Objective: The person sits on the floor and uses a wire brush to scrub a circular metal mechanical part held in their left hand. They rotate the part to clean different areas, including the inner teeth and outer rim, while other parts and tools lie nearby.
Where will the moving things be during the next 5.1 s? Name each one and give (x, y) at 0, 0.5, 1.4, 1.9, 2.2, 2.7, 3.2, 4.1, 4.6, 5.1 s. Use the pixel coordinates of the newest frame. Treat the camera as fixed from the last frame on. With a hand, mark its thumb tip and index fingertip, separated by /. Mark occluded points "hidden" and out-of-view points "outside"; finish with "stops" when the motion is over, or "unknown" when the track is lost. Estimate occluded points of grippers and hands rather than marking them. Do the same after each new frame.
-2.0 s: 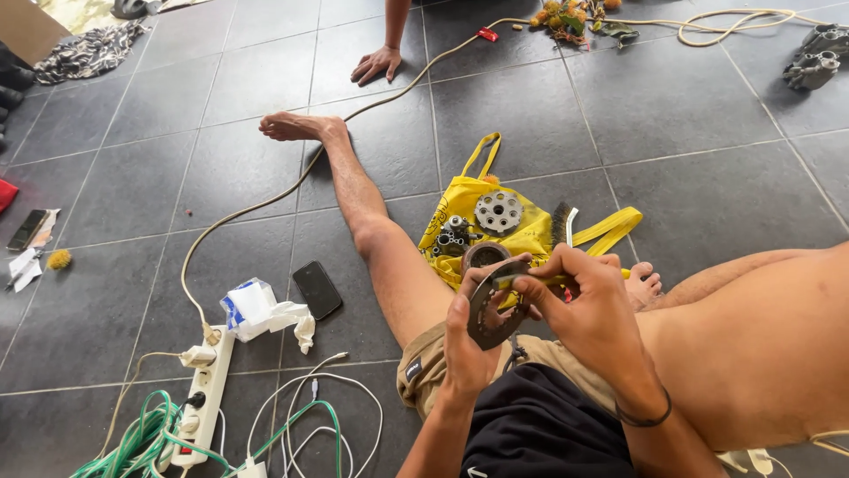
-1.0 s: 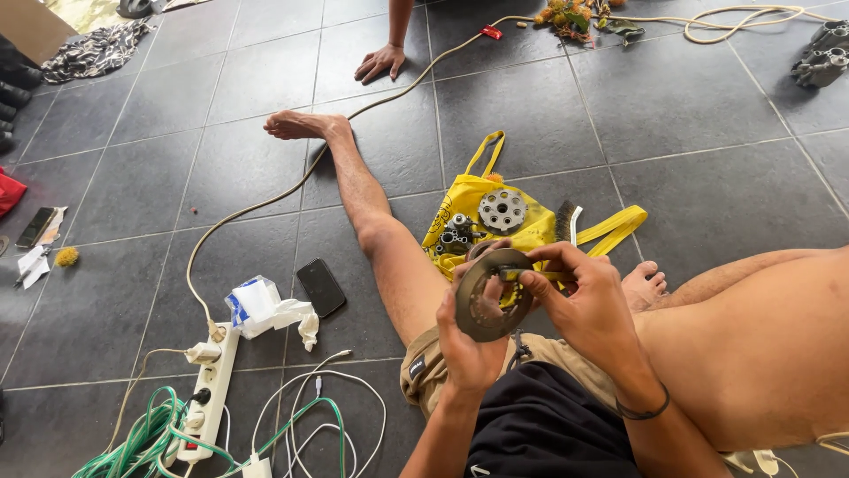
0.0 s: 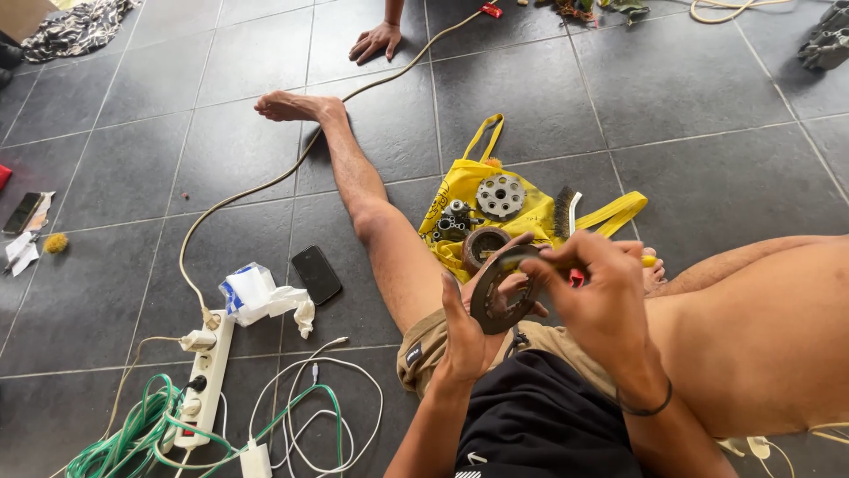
toothed metal ring plate: (505, 288) (507, 288) (495, 286) (492, 292) (498, 295) (502, 293) (497, 291) (490, 293) (470, 262) (498, 237)
yellow-handled wire brush: (568, 266) (526, 292) (544, 264) (553, 252) (552, 269) (550, 272) (557, 271) (510, 281) (658, 288) (653, 248)
left hand: (440, 274)/(528, 239) (442, 276)/(527, 232) (433, 281)/(495, 245) (444, 286)/(508, 277) (465, 296)/(507, 241) (465, 293)/(510, 241) (454, 280)/(500, 260) (449, 292)/(489, 268) (410, 254)/(451, 203) (429, 216)/(487, 165)
right hand: (515, 264)/(545, 263) (492, 300)/(522, 296) (516, 261)/(524, 250) (532, 246)/(534, 238) (519, 265)/(536, 270) (518, 269)/(537, 271) (508, 265)/(530, 271) (485, 281)/(507, 281) (656, 291)/(666, 280) (647, 267)/(650, 246)

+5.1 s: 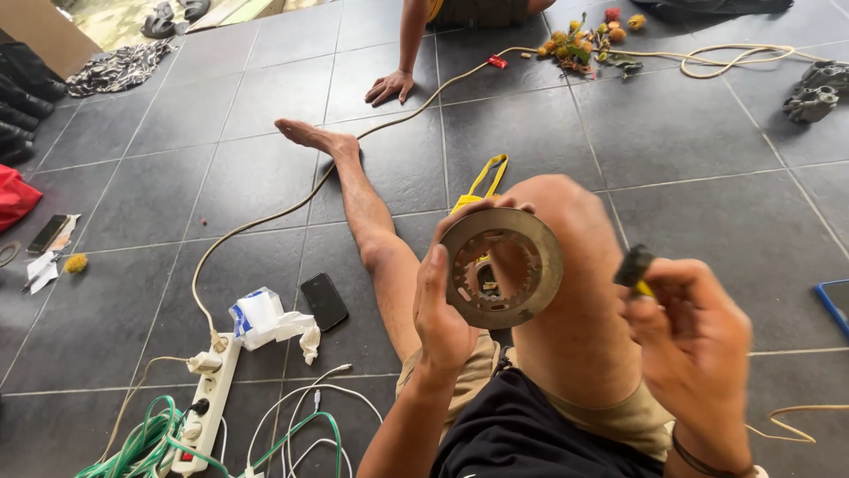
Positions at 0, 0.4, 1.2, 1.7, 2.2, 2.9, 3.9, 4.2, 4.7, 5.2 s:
toothed metal ring plate: (500, 267) (504, 259) (460, 274) (455, 252) (457, 255) (459, 255) (457, 263) (456, 264) stops
yellow-handled wire brush: (642, 281) (579, 263) (531, 288) (549, 281) (541, 271) (501, 289) (492, 300) (496, 291) (475, 310) (492, 278)
left hand: (439, 247)/(490, 204) (470, 226)/(489, 184) (377, 278)/(411, 211) (398, 258)/(434, 205) (401, 260)/(435, 203) (408, 253)/(459, 209) (403, 263)/(468, 221) (403, 263)/(470, 218) (403, 263)/(446, 219) (400, 266)/(447, 220)
right hand: (637, 299)/(640, 280) (539, 272)/(550, 269) (493, 288)/(522, 307) (512, 298)/(532, 300) (533, 290)/(524, 268) (524, 313)/(511, 303) (532, 330)/(522, 332) (538, 318)/(510, 302) (499, 321)/(479, 313) (522, 299)/(483, 267)

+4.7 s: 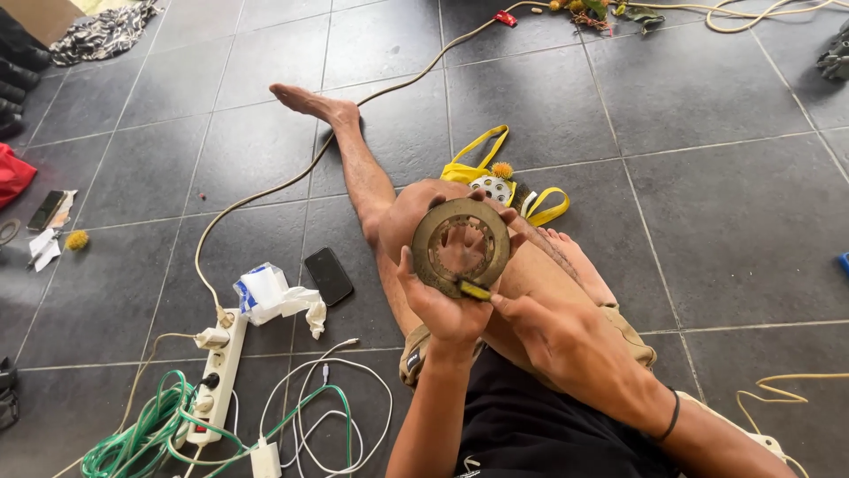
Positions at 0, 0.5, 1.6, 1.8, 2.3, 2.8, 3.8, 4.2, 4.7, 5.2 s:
toothed metal ring plate: (460, 248) (457, 250) (449, 259) (457, 272) (487, 276) (483, 273) (495, 263) (487, 276) (502, 317) (516, 331)
yellow-handled wire brush: (483, 295) (500, 262) (516, 263) (516, 279) (547, 264) (545, 263) (555, 253) (550, 263) (571, 282) (584, 288)
white and blue tissue pack: (261, 292) (261, 292) (261, 292) (261, 292) (261, 292) (261, 292) (256, 281) (259, 282) (385, 259) (510, 50)
left hand: (406, 246)/(450, 198) (402, 250)/(451, 199) (395, 264)/(465, 205) (404, 276)/(431, 228) (349, 285)/(342, 254) (252, 314)/(249, 333) (253, 301)/(258, 303) (263, 299)/(260, 300) (371, 255)/(368, 255) (497, 145)/(483, 118)
right hand: (508, 306)/(487, 298) (532, 282)/(491, 251) (530, 281)/(528, 279) (500, 291)/(511, 270) (522, 271)/(516, 264) (523, 269)/(515, 259) (530, 258)/(525, 248) (524, 271)/(521, 262) (543, 299)/(533, 286) (558, 308)/(545, 294)

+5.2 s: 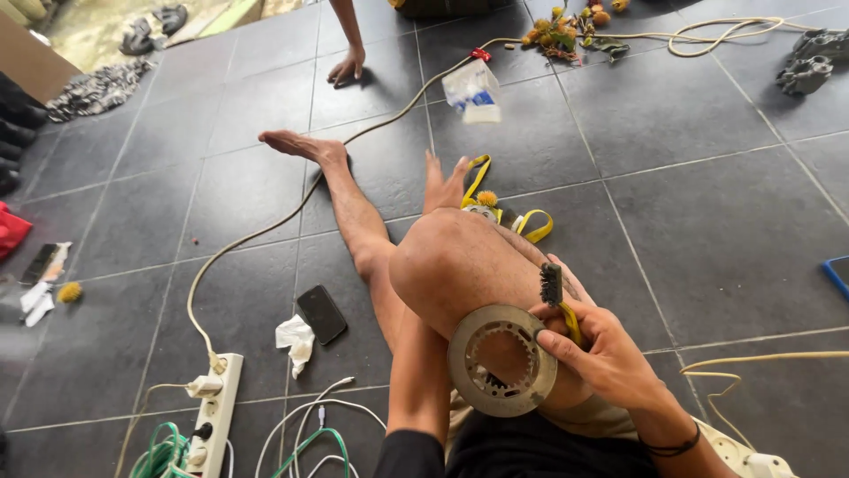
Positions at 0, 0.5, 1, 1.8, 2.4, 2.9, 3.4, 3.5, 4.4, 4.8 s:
toothed metal ring plate: (501, 360) (484, 338) (456, 287) (439, 282) (468, 278) (467, 283) (462, 281) stops
yellow-handled wire brush: (565, 312) (550, 304) (532, 258) (529, 284) (528, 304) (513, 307) (503, 324) (517, 299) (514, 297) (497, 331)
white and blue tissue pack: (472, 92) (467, 71) stops
left hand: (474, 176)/(460, 150) (364, 272)/(358, 258) (429, 307)/(367, 256) (380, 283)/(430, 230) (416, 264)/(461, 224) (415, 268)/(460, 230) stops
right hand: (541, 334)/(528, 320) (525, 318)/(515, 300) (503, 276)/(498, 262) (527, 298)/(510, 272) (548, 331)/(526, 293) (539, 330)/(510, 296) (531, 351)/(513, 329) (537, 323)/(515, 288) (534, 321)/(513, 284) (532, 363)/(516, 336)

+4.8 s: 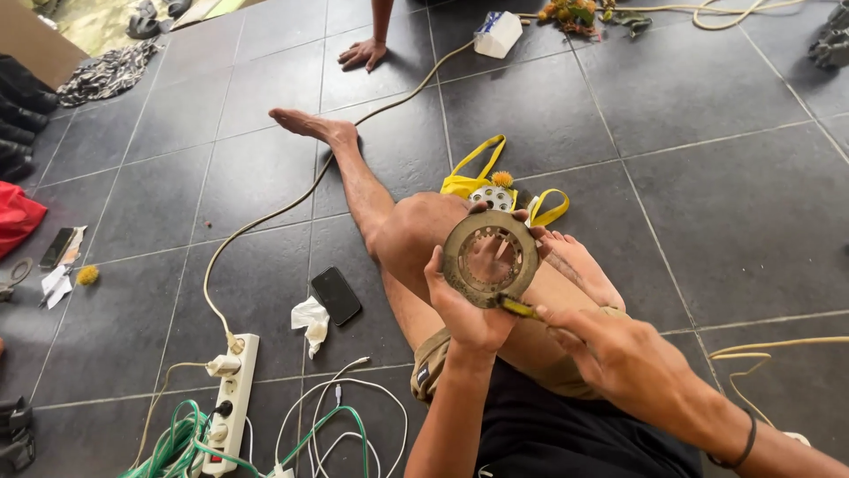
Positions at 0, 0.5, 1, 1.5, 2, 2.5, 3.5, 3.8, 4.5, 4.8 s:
toothed metal ring plate: (490, 259) (488, 262) (489, 262) (490, 263) (487, 271) (478, 269) stops
yellow-handled wire brush: (525, 311) (530, 314) (536, 295) (536, 299) (539, 295) (533, 306) (537, 299) (536, 283) (516, 296) (526, 277)
left hand: (438, 243)/(486, 208) (435, 247)/(486, 210) (440, 245)/(487, 209) (438, 249)/(490, 210) (435, 255)/(485, 217) (427, 256)/(473, 221) (425, 259)/(472, 217) (425, 262)/(473, 220) (420, 262)/(466, 219) (422, 264)/(462, 222)
right hand: (562, 343)/(546, 316) (570, 345)/(552, 321) (566, 324)/(550, 302) (573, 324)/(555, 307) (576, 327)/(560, 307) (569, 331)/(548, 309) (581, 326)/(550, 298) (573, 310)/(556, 285) (559, 320)/(547, 303) (561, 304)/(550, 283)

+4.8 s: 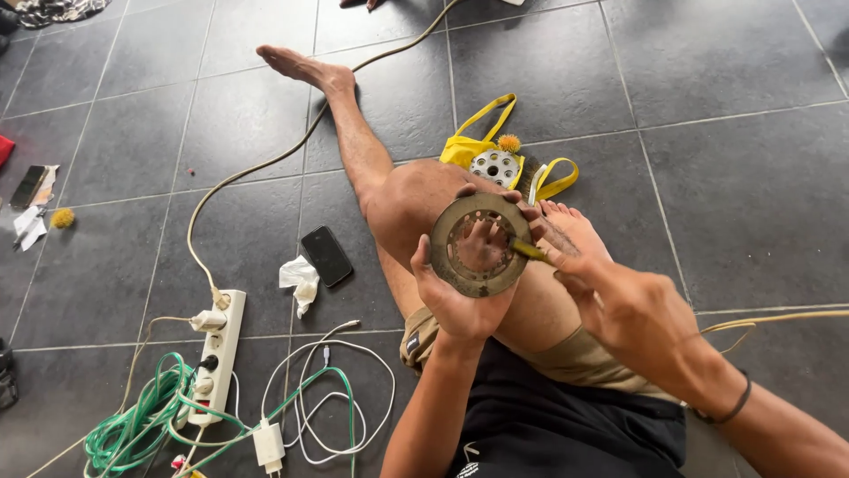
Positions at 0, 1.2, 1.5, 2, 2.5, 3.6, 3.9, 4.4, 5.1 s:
toothed metal ring plate: (480, 244) (497, 263) (505, 268) (506, 265) (523, 274) (510, 249) (499, 252) (493, 257) (488, 262)
yellow-handled wire brush: (535, 254) (539, 278) (556, 270) (558, 270) (577, 279) (571, 280) (540, 278) (525, 286) (546, 268)
left hand: (423, 233)/(471, 189) (435, 258)/(460, 207) (321, 279)/(325, 239) (340, 274)/(329, 264) (355, 295)/(342, 266) (453, 245)/(514, 189) (444, 250)/(502, 197) (438, 257)/(496, 203) (440, 268)/(493, 214)
right hand: (570, 286)/(561, 262) (528, 283)/(519, 243) (538, 279)/(535, 292) (542, 274)/(541, 290) (555, 288)/(572, 314) (588, 294)/(579, 266) (574, 306)/(550, 279) (552, 310)/(537, 295) (555, 280)/(560, 281)

